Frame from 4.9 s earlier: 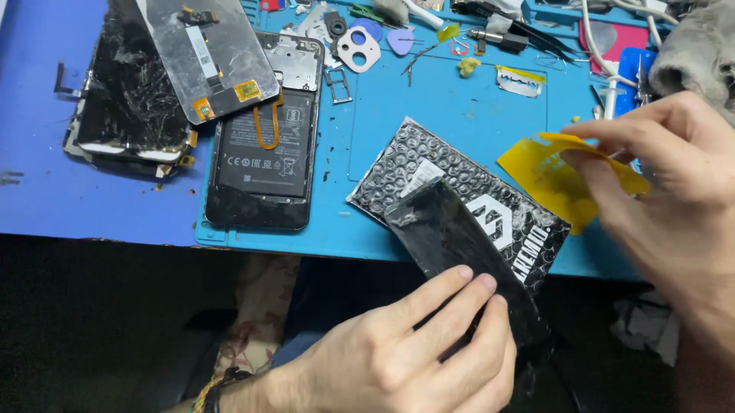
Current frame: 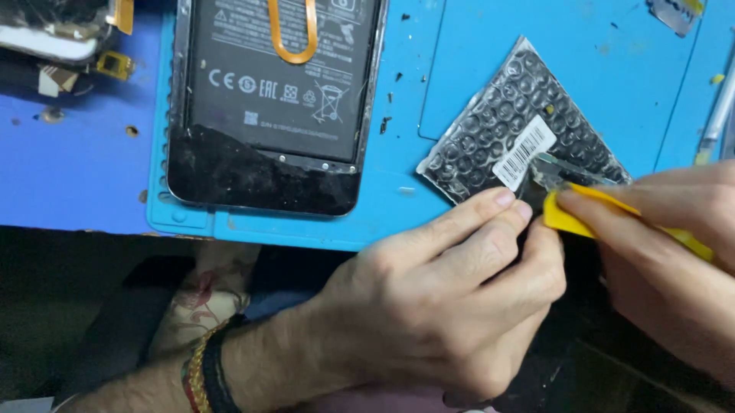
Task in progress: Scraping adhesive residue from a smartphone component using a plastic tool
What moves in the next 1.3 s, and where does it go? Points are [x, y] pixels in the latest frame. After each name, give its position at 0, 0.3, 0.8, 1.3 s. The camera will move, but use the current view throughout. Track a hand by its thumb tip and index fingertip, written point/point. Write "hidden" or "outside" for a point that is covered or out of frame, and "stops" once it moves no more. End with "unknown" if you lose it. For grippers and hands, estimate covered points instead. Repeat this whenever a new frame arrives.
yellow plastic scraper sheet: [614, 216] [592, 209] [617, 215] [622, 208]
black phone screen panel: [580, 281] [576, 291] [583, 295] [592, 292]
right hand: [595, 226]/[566, 194] [604, 239]/[571, 201] [604, 241]/[570, 193] [611, 231]/[578, 188]

